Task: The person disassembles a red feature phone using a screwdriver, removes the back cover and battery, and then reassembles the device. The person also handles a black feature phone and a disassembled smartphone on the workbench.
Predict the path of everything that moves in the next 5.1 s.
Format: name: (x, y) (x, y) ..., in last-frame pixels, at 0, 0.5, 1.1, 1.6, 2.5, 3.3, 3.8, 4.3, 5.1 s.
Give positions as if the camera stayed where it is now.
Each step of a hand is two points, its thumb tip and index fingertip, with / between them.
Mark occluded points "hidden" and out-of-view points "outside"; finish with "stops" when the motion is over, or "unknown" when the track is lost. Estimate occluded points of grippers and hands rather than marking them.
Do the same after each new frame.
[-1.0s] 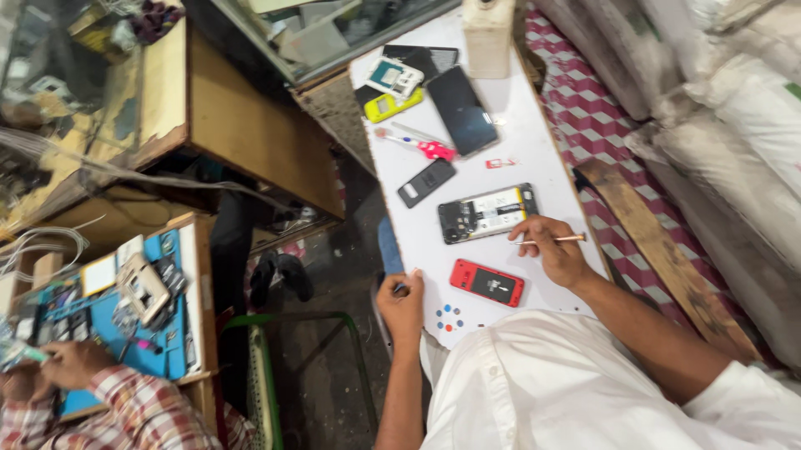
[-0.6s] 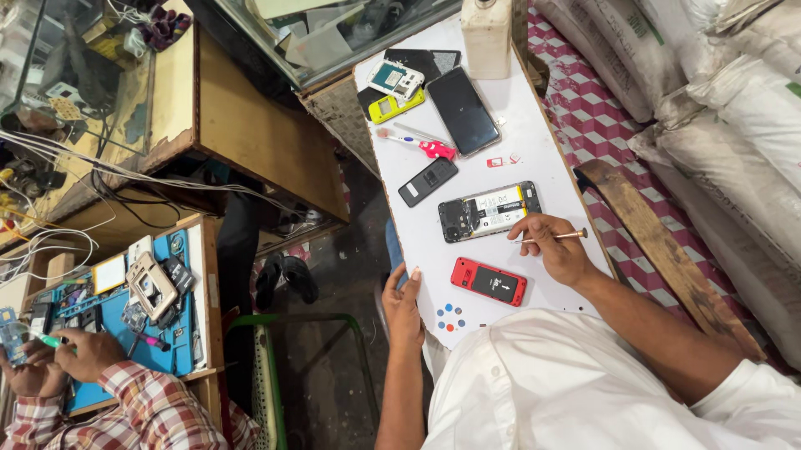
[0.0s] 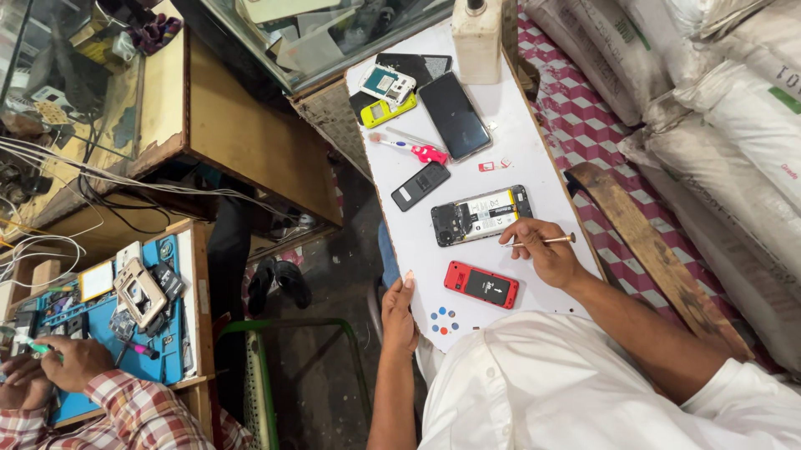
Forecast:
left hand: (409, 280)/(420, 270) (411, 284)/(419, 269) (413, 292)/(420, 277) (406, 271)/(415, 274) (410, 275)/(418, 271) (411, 281)/(417, 276) (413, 279)/(416, 292) stops
right hand: (520, 227)/(504, 243) (518, 230)/(503, 245) (520, 239)/(506, 252) (516, 232)/(504, 246) (516, 238)/(507, 250) (515, 243)/(507, 255) stops

